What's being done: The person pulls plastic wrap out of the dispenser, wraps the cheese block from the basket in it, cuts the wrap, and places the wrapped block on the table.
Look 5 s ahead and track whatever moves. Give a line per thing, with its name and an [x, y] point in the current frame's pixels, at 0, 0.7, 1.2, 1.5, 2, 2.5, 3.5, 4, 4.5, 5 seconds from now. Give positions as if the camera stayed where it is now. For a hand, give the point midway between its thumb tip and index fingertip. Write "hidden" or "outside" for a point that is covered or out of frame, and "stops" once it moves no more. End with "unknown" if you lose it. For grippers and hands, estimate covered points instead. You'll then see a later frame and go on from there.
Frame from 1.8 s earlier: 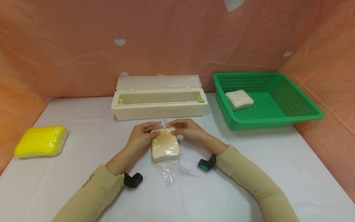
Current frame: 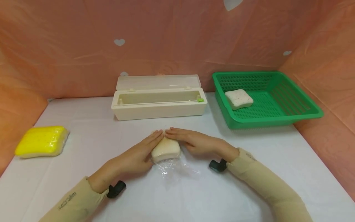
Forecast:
pink speckled cheese block in plastic wrap: [166, 147] [166, 142] [166, 143] [166, 145] [166, 148] [166, 148] [166, 142] [165, 139] [162, 138] [161, 139]
left hand: [156, 147] [161, 140] [162, 137] [162, 138] [162, 140] [159, 138] [166, 148] [161, 138] [153, 134] [151, 128]
right hand: [173, 139] [167, 142] [168, 139] [168, 139] [166, 141] [170, 134] [171, 137] [169, 134] [167, 130] [166, 130]

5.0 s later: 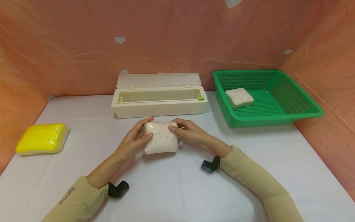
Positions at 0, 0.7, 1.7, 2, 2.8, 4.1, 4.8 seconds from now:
pink speckled cheese block in plastic wrap: [161, 138] [152, 135] [121, 135] [107, 135] [87, 136] [79, 136] [79, 136]
left hand: [151, 127] [146, 132] [114, 131] [99, 131] [78, 133] [102, 113] [123, 102]
right hand: [166, 128] [157, 129] [129, 133] [115, 133] [96, 131] [128, 118] [158, 104]

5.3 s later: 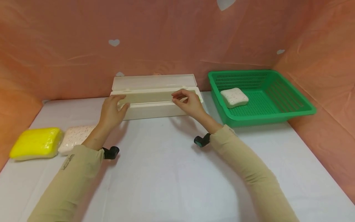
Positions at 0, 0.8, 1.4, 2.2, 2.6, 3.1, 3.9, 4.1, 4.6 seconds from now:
clear plastic wrap sheet: hidden [159, 101] [159, 101] [158, 96] stops
left hand: [125, 100] [128, 101] [128, 101] [119, 95] [118, 93] stops
right hand: [171, 97] [184, 96] [187, 99] [188, 95] [189, 92] [188, 89] [190, 87] [190, 86] [187, 91]

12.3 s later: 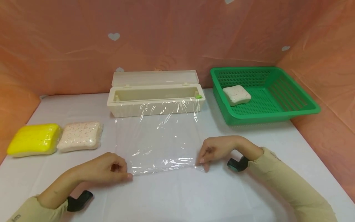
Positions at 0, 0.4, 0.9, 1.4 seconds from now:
left hand: [122, 178] [118, 146] [119, 137] [119, 141]
right hand: [199, 167] [198, 155] [199, 143] [209, 118]

